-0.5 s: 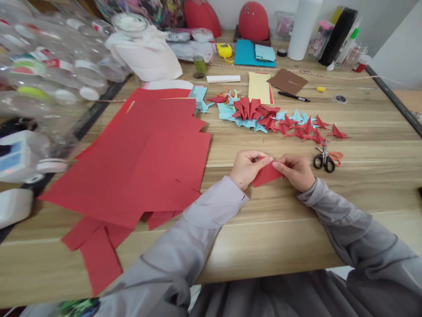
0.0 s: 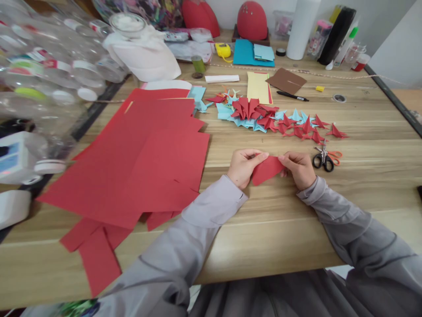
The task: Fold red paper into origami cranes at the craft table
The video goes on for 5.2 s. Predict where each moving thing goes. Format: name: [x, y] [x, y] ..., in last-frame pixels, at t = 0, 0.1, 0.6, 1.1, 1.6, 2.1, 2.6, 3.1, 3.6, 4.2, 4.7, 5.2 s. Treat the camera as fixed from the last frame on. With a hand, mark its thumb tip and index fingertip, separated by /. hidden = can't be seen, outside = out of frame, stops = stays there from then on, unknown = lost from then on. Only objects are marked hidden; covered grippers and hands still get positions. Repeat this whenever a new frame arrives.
small folded red paper: [268, 169] [269, 169] [271, 166] [270, 172] [269, 171] [276, 171] stops
left hand: [272, 155]/[268, 157] [272, 154]/[268, 157] [277, 160]/[273, 159] [275, 157]/[271, 163] [272, 155]/[270, 155] [276, 163]/[274, 154] [277, 168]/[275, 158] [279, 168]/[275, 161] [280, 168]/[275, 163] [279, 166]/[275, 163] [276, 162]/[274, 160] [276, 163]/[274, 161]
right hand: [278, 155]/[281, 167] [279, 154]/[281, 166] [276, 157]/[280, 166] [273, 162]/[276, 166] [273, 165]/[274, 167] [278, 161]/[279, 163] [277, 162]/[280, 166] [274, 163]/[276, 157] [275, 164]/[278, 161] [277, 162]/[279, 162] [278, 163]/[276, 161] [275, 165]/[276, 161]

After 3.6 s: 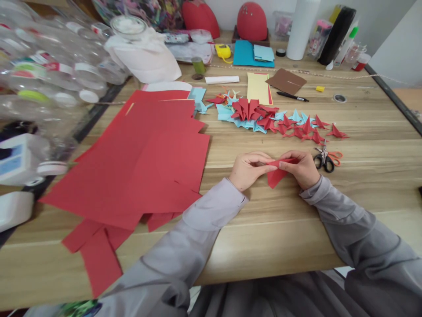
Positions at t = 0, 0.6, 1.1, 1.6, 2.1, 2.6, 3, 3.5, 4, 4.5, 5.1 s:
small folded red paper: [277, 173] [278, 175] [275, 176] [276, 175] [275, 175] [277, 174] [277, 176] [274, 175] [275, 177] [273, 181] [274, 176]
left hand: [280, 168]/[275, 164] [278, 167]/[275, 164] [276, 163]/[274, 161] [276, 163]/[274, 162] [276, 163]/[274, 163] [272, 156]/[271, 162] [276, 161]/[274, 162] stops
right hand: [274, 164]/[278, 162] [277, 162]/[279, 163] [277, 164]/[276, 162] [274, 166]/[275, 162] [273, 165]/[275, 161] [274, 163]/[276, 159] [273, 165]/[275, 161] [273, 165]/[274, 162] [273, 166]/[275, 164] [270, 170]/[272, 169] [273, 165]/[276, 164]

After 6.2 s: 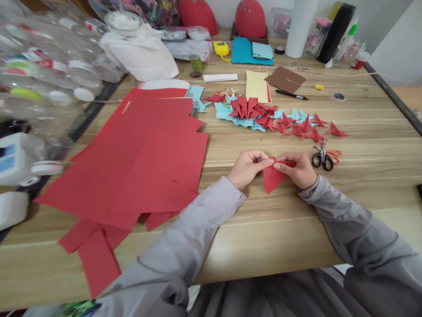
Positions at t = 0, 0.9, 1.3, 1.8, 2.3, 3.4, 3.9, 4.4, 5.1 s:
left hand: [278, 161]/[269, 167] [275, 157]/[267, 165] [278, 163]/[269, 170] [276, 162]/[272, 166] [276, 164]/[273, 168] [277, 163]/[271, 166] [276, 160]/[268, 166] [274, 158]/[269, 164] [274, 170]/[269, 174]

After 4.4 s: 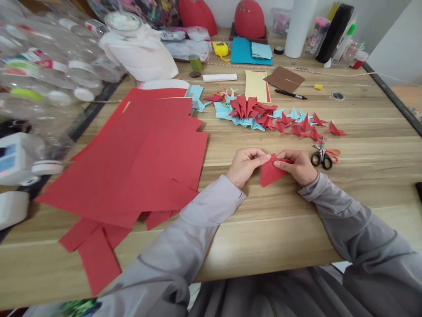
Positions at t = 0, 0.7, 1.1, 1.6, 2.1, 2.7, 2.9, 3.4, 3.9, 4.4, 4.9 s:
small folded red paper: [271, 171] [275, 180] [275, 177] [276, 175] [275, 175] [275, 174] [275, 176] [271, 183] [273, 177] [275, 177] [277, 155]
left hand: [274, 157]/[268, 163] [274, 169]/[269, 173] [273, 166]/[267, 171] [270, 165]/[267, 167] [271, 165]/[267, 168] [272, 163]/[265, 168] [274, 166]/[267, 170] [274, 165]/[265, 171] [273, 161]/[262, 168] [272, 164]/[266, 169] [271, 155]/[264, 160]
right hand: [272, 165]/[275, 164] [272, 174]/[275, 172] [275, 170]/[275, 168] [273, 167]/[276, 167] [274, 168]/[277, 168] [275, 166]/[275, 166] [273, 166]/[276, 167] [269, 171]/[273, 173] [274, 159]/[278, 169] [274, 159]/[282, 166] [282, 150]/[280, 153]

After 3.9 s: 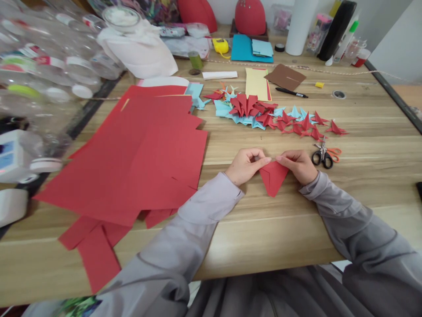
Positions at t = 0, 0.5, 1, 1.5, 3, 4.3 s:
small folded red paper: [274, 176] [275, 176] [278, 154] [274, 150] [279, 151] [282, 149]
left hand: [274, 160]/[263, 167] [273, 162]/[267, 168] [272, 153]/[264, 158] [276, 161]/[270, 163] stops
right hand: [275, 158]/[278, 168] [275, 157]/[282, 165] [283, 149]/[280, 152] [276, 157]/[279, 155] [271, 163]/[274, 159] [274, 159]/[282, 150]

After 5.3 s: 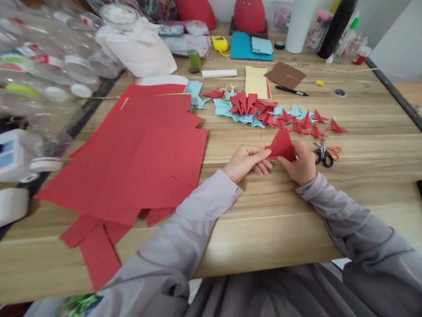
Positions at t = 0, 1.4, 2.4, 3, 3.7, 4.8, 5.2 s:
small folded red paper: [282, 146] [275, 148] [266, 146] [269, 146] [270, 149] [274, 144] [272, 145]
left hand: [275, 150]/[271, 164] [277, 160]/[275, 158] stops
right hand: [275, 156]/[281, 146] [274, 154]/[282, 140] [280, 147]/[277, 158] [270, 158]/[276, 159] [278, 146]/[276, 160] [273, 153]/[276, 161] [272, 158]/[273, 161]

